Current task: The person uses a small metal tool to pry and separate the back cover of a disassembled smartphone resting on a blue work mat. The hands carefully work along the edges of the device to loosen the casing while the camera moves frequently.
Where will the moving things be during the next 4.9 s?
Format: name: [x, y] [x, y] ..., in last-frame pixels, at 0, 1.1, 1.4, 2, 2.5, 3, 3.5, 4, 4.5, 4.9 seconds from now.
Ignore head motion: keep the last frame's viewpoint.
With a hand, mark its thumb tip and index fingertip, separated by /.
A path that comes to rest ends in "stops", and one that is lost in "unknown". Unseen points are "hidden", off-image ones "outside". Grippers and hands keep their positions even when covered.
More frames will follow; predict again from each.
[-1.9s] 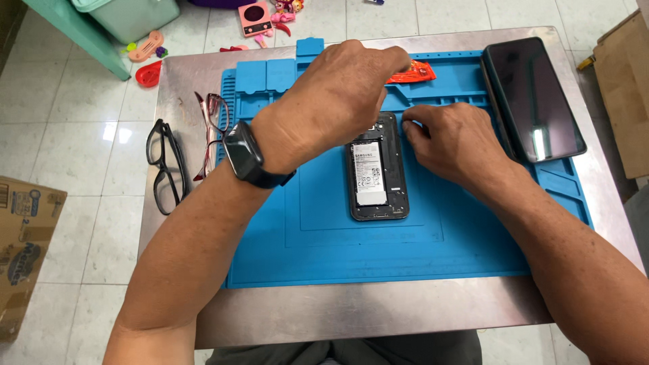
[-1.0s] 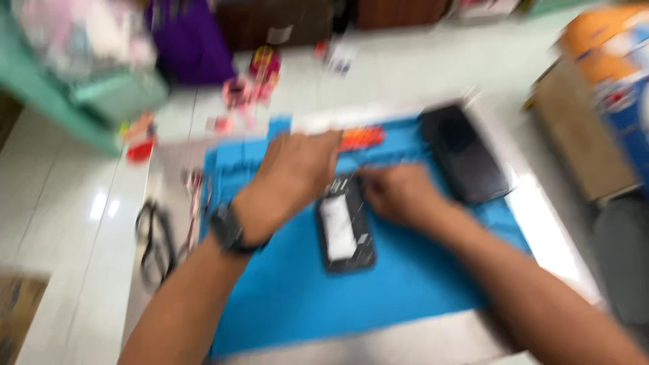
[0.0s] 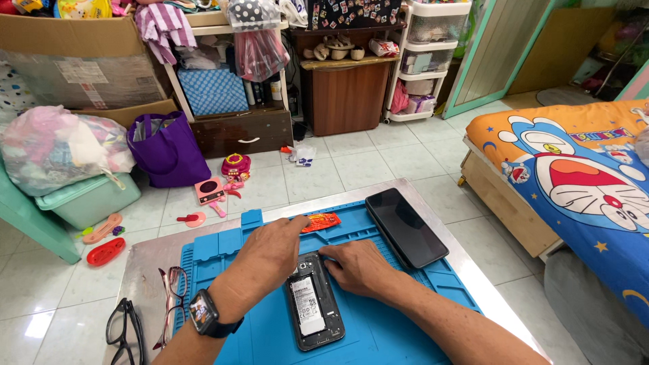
small metal screwdriver-like tool: hidden hidden hidden [298, 237] [308, 243] [311, 248] [314, 249] hidden hidden hidden
left hand: [292, 236]/[306, 226] [293, 238]/[307, 217] [297, 222]/[291, 225] [300, 225]/[297, 219] [310, 228]/[313, 215] [311, 232]/[315, 214] [313, 237]/[324, 212] [324, 226]/[324, 220] [333, 217]/[312, 219] [331, 243]/[334, 245]
right hand: [329, 260]/[320, 257] [326, 261]/[319, 249] [325, 261]/[319, 252] [325, 261]/[319, 250] [325, 261]/[321, 255] [325, 261]/[321, 255] [326, 258]/[325, 255] [328, 260]/[314, 248] [333, 256]/[319, 251] [332, 259]/[327, 244]

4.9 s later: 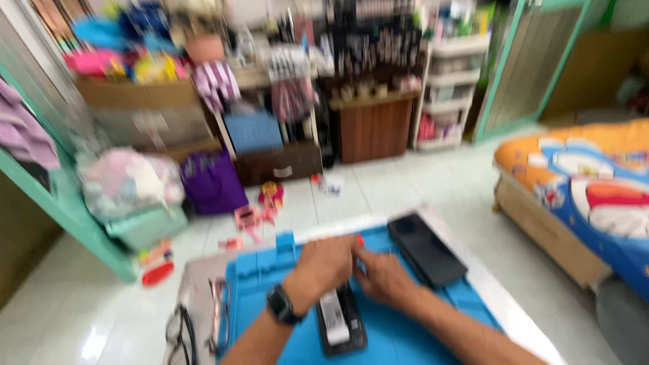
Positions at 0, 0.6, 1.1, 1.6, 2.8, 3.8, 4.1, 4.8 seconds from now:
left hand: [352, 251]/[355, 254] [348, 235]/[338, 229] [336, 248]/[343, 242] [336, 236]/[340, 235] [342, 244]/[342, 238] [344, 234]/[337, 235] [343, 237]/[339, 236] [335, 233]/[330, 230]
right hand: [354, 269]/[350, 254] [352, 264]/[346, 257] [350, 259]/[356, 267] [352, 260]/[361, 266] [340, 262]/[365, 275] [343, 261]/[360, 275] stops

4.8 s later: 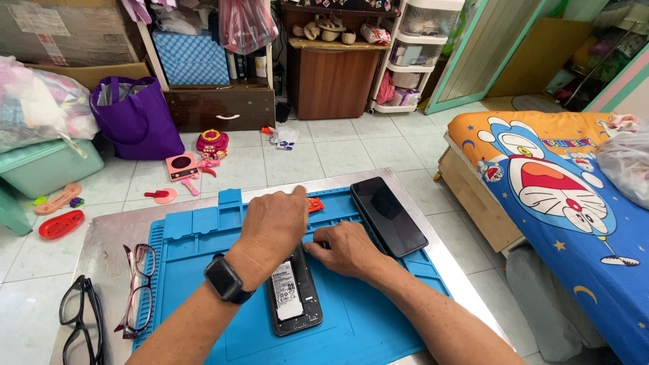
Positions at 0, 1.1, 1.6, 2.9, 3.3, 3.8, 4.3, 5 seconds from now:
left hand: [301, 206]/[295, 202] [317, 219]/[315, 213] [306, 222]/[317, 205] [311, 218]/[316, 211] [309, 211]/[306, 213] [303, 219]/[313, 209] [303, 205]/[297, 207] [314, 209]/[291, 222]
right hand: [307, 238]/[323, 254] [305, 239]/[326, 253] [304, 238]/[327, 254] [305, 239]/[326, 254] [309, 238]/[313, 244] [316, 233]/[326, 244] [311, 235]/[334, 256] [311, 243]/[333, 255]

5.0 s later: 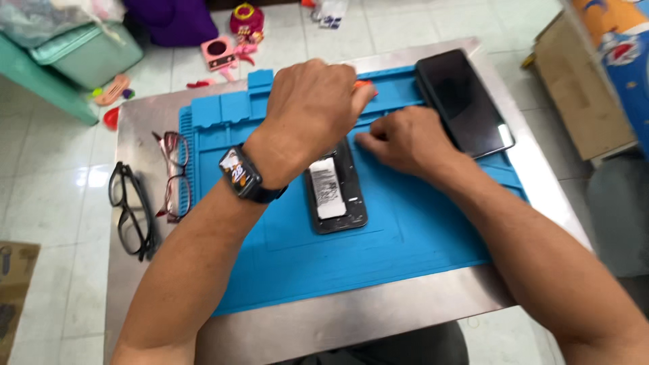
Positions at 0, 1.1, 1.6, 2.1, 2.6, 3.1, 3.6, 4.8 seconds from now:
left hand: [368, 87]/[337, 106] [358, 98]/[368, 87] [361, 111]/[377, 92] [361, 89]/[350, 98] [359, 86]/[353, 92] [356, 92]/[361, 91] [345, 100]/[340, 104] [379, 87]/[357, 73]

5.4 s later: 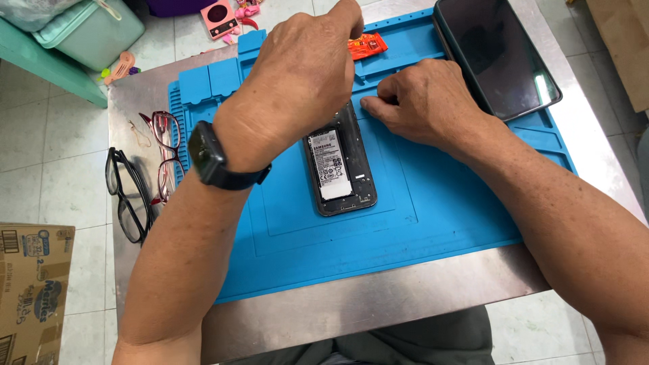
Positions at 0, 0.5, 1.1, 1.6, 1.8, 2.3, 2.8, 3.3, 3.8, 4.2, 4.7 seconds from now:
left hand: [335, 55]/[348, 41] [359, 47]/[357, 19] [336, 54]/[360, 20] [349, 58]/[361, 12] [371, 40]/[346, 38] [345, 49]/[352, 21] [357, 39]/[342, 16] [360, 65]/[377, 36] [358, 53]/[341, 41] [351, 65]/[348, 53] [333, 62]/[348, 49]
right hand: [369, 98]/[407, 116] [370, 98]/[407, 115] [370, 98]/[404, 116] [370, 97]/[401, 114] [371, 96]/[404, 116] [371, 96]/[406, 115] [367, 94]/[393, 103] [368, 94]/[395, 114] [368, 93]/[395, 114] [363, 107]/[383, 116] [363, 99]/[396, 116]

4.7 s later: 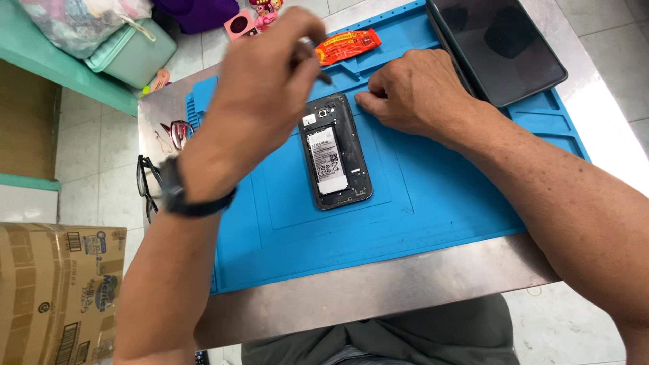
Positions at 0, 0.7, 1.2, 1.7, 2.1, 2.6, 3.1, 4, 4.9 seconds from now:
small metal screwdriver-like tool: [312, 63] [310, 102] [312, 103] [319, 79] hidden hidden hidden hidden [321, 100]
left hand: [312, 59]/[323, 46] [311, 94]/[320, 71] [308, 100]/[324, 76] [341, 79]/[327, 55] [348, 74]/[356, 14] [332, 87]/[342, 84] [343, 79]/[338, 53] [337, 94]/[334, 54] [362, 103]/[311, 25]

